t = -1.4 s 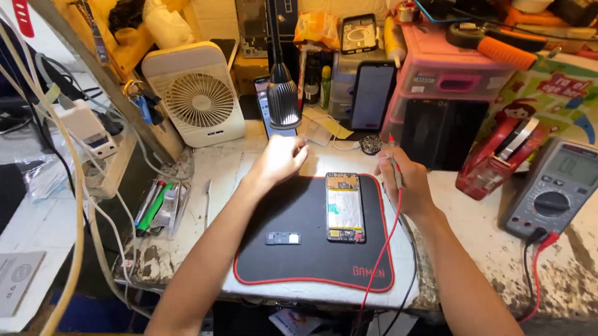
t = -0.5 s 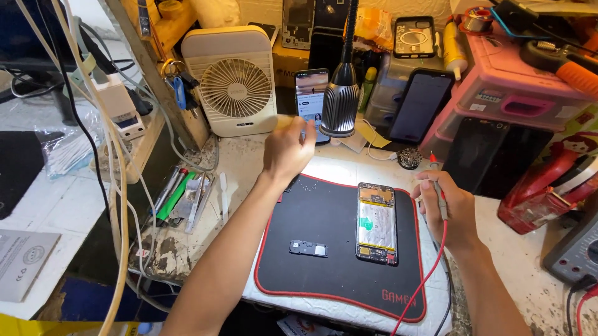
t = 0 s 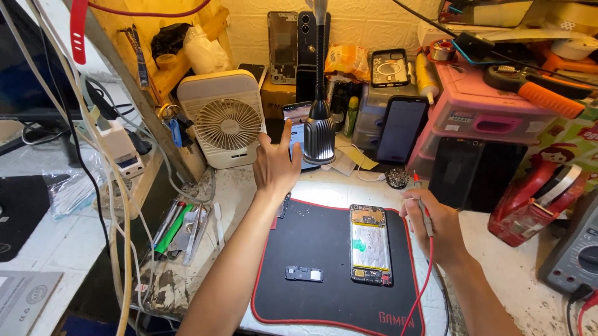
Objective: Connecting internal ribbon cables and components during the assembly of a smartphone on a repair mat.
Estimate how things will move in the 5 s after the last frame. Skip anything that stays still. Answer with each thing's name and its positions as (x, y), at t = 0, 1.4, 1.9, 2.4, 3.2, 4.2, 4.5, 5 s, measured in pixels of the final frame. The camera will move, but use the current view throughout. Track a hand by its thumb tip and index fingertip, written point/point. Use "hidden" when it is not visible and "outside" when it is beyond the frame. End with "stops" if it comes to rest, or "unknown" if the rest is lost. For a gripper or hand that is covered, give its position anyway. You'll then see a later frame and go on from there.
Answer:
left hand: (296, 146)/(287, 122) (296, 150)/(291, 143) (293, 150)/(295, 142) (286, 141)/(293, 149) (283, 147)/(292, 153) (295, 159)/(287, 153) (294, 164)/(287, 156) (301, 161)/(289, 153)

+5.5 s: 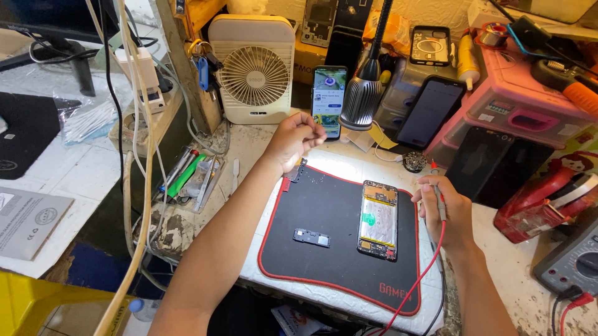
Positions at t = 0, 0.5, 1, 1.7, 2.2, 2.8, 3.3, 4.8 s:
red multimeter probe: (439, 196) (440, 197) (441, 197) (439, 195) (441, 199) (440, 198) (456, 180) (328, 174)
left hand: (314, 132)/(312, 125) (298, 123)/(299, 116) (290, 97)/(299, 118) (294, 128)/(287, 106) (303, 130)/(294, 109) (309, 132)/(303, 114) (334, 141)/(339, 133) (352, 151)/(347, 148)
right hand: (427, 187)/(417, 187) (426, 186)/(417, 187) (427, 185)/(418, 186) (427, 186)/(418, 184) (429, 185)/(418, 186) (428, 185)/(419, 186) (450, 165)/(432, 162) (430, 218)/(443, 233)

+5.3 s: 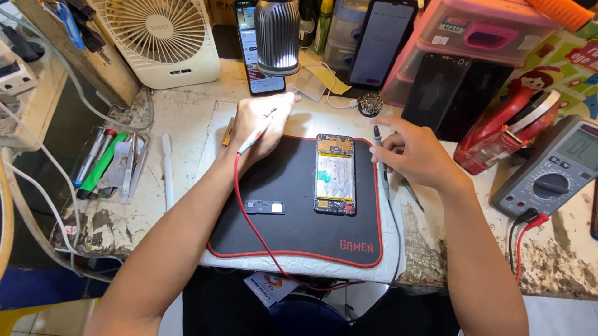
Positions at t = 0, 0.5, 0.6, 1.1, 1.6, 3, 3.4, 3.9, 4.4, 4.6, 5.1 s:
opened smartphone with exposed battery: (335, 175) (335, 175) (335, 175) (335, 175) (335, 175) (339, 169) (334, 143) (337, 140) (338, 142) (338, 149) (338, 151)
red multimeter probe: (259, 132) (291, 145) (298, 151) (325, 176) (382, 165) hidden hidden hidden hidden hidden hidden
black multimeter probe: (380, 152) (393, 151) (389, 163) (383, 164) (376, 165) stops
left hand: (287, 99)/(300, 100) (305, 123)/(308, 114) (307, 132)/(314, 110) (320, 133)/(338, 109) (334, 158)/(362, 117) (334, 150)/(322, 136) (324, 144)/(326, 120) (322, 138)/(326, 115) (332, 146)/(334, 127) (339, 155)/(341, 139) (338, 148)/(340, 138)
right hand: (374, 157)/(371, 127) (389, 159)/(379, 155) (389, 172)/(384, 174) (337, 163)/(330, 184) (376, 178)/(390, 188) (348, 174)/(356, 191) (351, 149)/(368, 139) (360, 144)/(355, 146) (351, 149)/(359, 152) (346, 157)/(353, 164) (344, 156)/(351, 167)

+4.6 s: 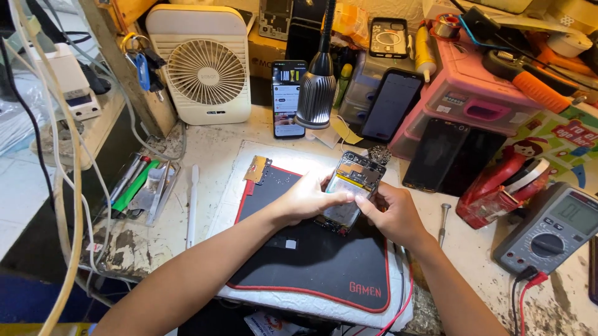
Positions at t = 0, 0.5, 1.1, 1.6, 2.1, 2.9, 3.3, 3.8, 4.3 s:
left hand: (354, 198)/(355, 184) (353, 191)/(354, 182) (348, 178)/(352, 164) (352, 191)/(355, 170) (351, 186)/(351, 163) (361, 188)/(354, 165) stops
right hand: (359, 200)/(364, 207) (357, 199)/(362, 210) (350, 199)/(355, 233) (341, 207)/(352, 233) (346, 207)/(355, 242) (337, 212)/(353, 237) (331, 207)/(355, 235) (334, 214)/(351, 238) (332, 207)/(347, 230)

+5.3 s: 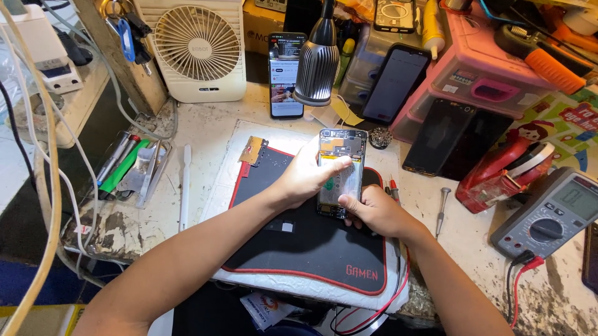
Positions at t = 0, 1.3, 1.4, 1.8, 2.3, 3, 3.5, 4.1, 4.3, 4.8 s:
opened smartphone with exposed battery: (341, 175) (341, 197) (341, 195) (341, 193) (349, 196) (349, 195) (350, 197) (344, 192) stops
left hand: (354, 158)/(348, 145) (362, 173)/(358, 166) (358, 172)/(357, 168) (355, 175)/(355, 167) (361, 174)/(357, 166) (362, 174)/(359, 164) (360, 176)/(358, 164) (361, 172)/(359, 160) stops
right hand: (339, 198)/(348, 225) (377, 177)/(362, 198) (373, 176)/(358, 201) (369, 176)/(358, 205) (371, 172)/(374, 199) (370, 174)/(367, 198) (366, 175)/(364, 198) (368, 175)/(363, 201) (372, 173)/(363, 201) (373, 174)/(365, 203)

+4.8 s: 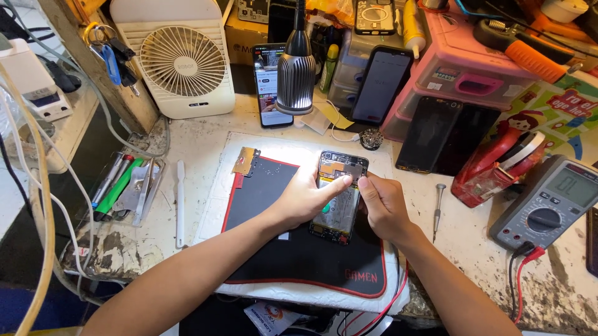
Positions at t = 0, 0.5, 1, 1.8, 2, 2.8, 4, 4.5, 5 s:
opened smartphone with exposed battery: (338, 198) (338, 198) (337, 200) (350, 191) (349, 192) (349, 193) (350, 189) (353, 193) (355, 196)
left hand: (351, 178)/(348, 163) (354, 183)/(354, 166) (354, 187)/(353, 169) (343, 180)/(349, 159) (343, 177)/(347, 156) (345, 174)/(352, 156) (339, 181)/(347, 154) (345, 185)/(353, 155) (349, 185)/(354, 157)
right hand: (363, 177)/(358, 206) (363, 178)/(358, 207) (362, 180)/(360, 206) (370, 160)/(366, 193) (371, 162)/(367, 196) (369, 165)/(367, 196) (369, 159)/(367, 193) (355, 171)/(356, 162) (355, 183)/(358, 160)

